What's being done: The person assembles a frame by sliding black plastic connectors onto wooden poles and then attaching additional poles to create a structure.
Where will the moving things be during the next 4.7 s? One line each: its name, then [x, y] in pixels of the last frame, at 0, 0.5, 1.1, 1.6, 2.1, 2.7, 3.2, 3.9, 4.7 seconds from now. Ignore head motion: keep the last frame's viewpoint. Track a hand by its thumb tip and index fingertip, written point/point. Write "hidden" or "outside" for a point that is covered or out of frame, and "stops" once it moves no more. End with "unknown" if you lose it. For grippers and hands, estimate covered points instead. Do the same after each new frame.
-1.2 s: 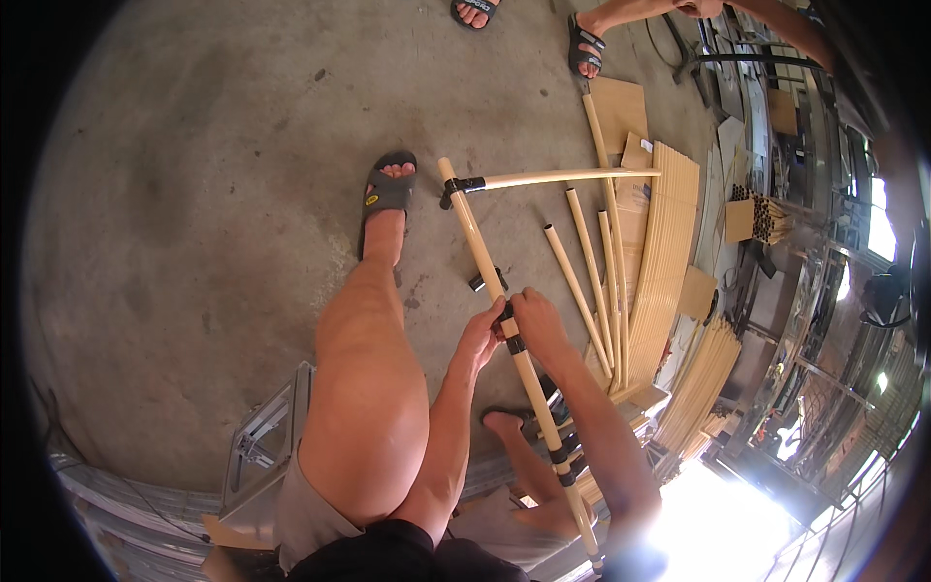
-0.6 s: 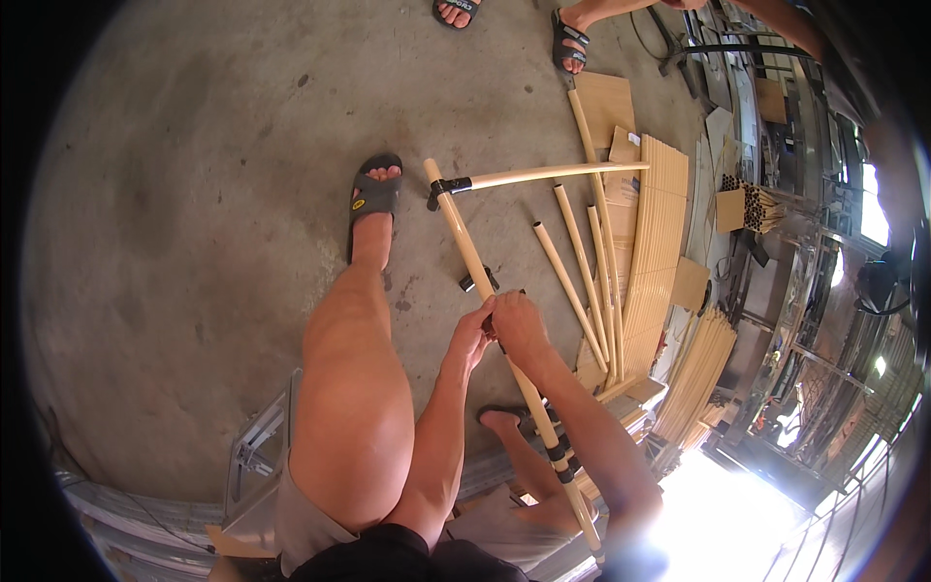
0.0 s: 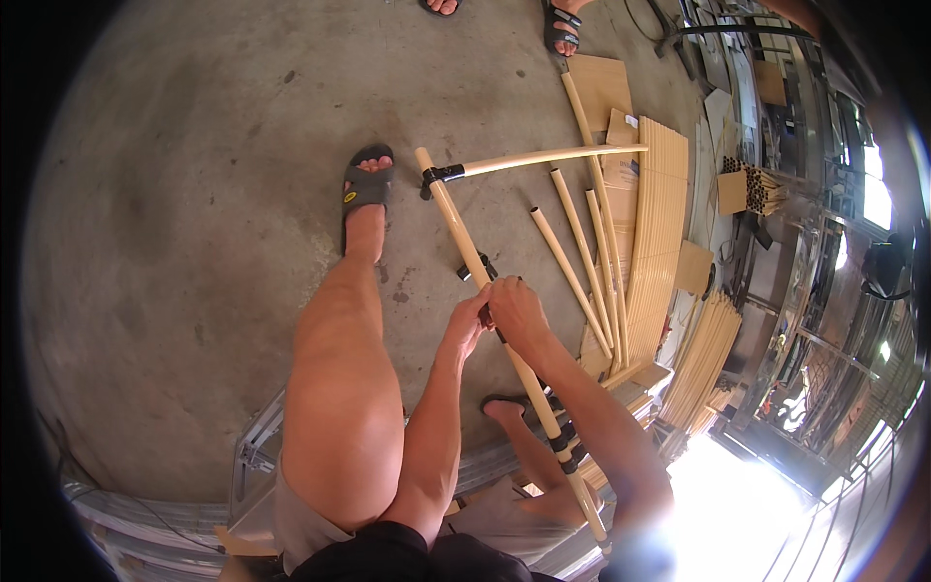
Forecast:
black plastic connector: [484, 314] [485, 313] [483, 311] [486, 312] [487, 306] [506, 303] [502, 299] [501, 300] [491, 306]
small black hex key: hidden hidden hidden hidden hidden [467, 184] [507, 299] hidden hidden
right hand: [497, 306]/[501, 297] [500, 307]/[501, 296] [497, 305]/[496, 295] [498, 315]/[508, 297] [502, 295]/[502, 289] [468, 190]/[473, 184] [516, 303]/[515, 295] [510, 316]/[511, 305] [503, 304]/[511, 300]

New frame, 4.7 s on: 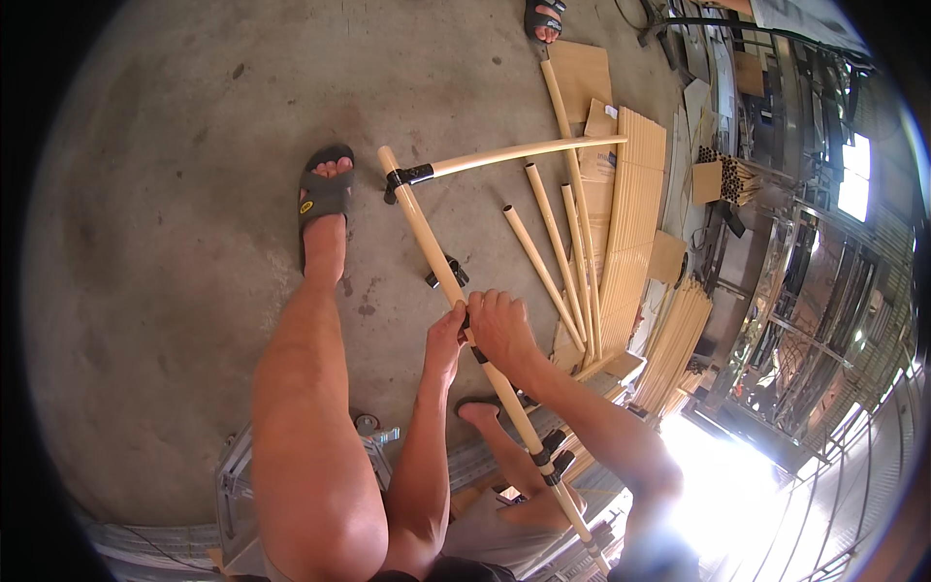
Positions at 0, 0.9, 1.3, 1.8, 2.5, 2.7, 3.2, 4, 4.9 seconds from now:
wooden pole frame with black connectors: [483, 356] [484, 354] [480, 354] [481, 355] [481, 352] [479, 351] [476, 349] [429, 327] [425, 334]
black plastic connector: [465, 319] [488, 296] [485, 297] [476, 304] [463, 314] [459, 311] [457, 311] [414, 289] [436, 285]
left hand: [457, 302]/[475, 309] [455, 298]/[472, 305] [453, 300]/[471, 308] [455, 301]/[470, 306] [455, 298]/[470, 302] [450, 296]/[464, 300] [447, 295]/[461, 301] [407, 269]/[418, 271] [357, 209]/[367, 208]
right hand: [478, 317]/[488, 313] [472, 323]/[481, 309] [473, 324]/[479, 312] [470, 320]/[478, 304] [477, 311]/[477, 300] [477, 312]/[475, 301] [472, 311]/[469, 298] [428, 283]/[428, 279] [422, 268]/[431, 264]

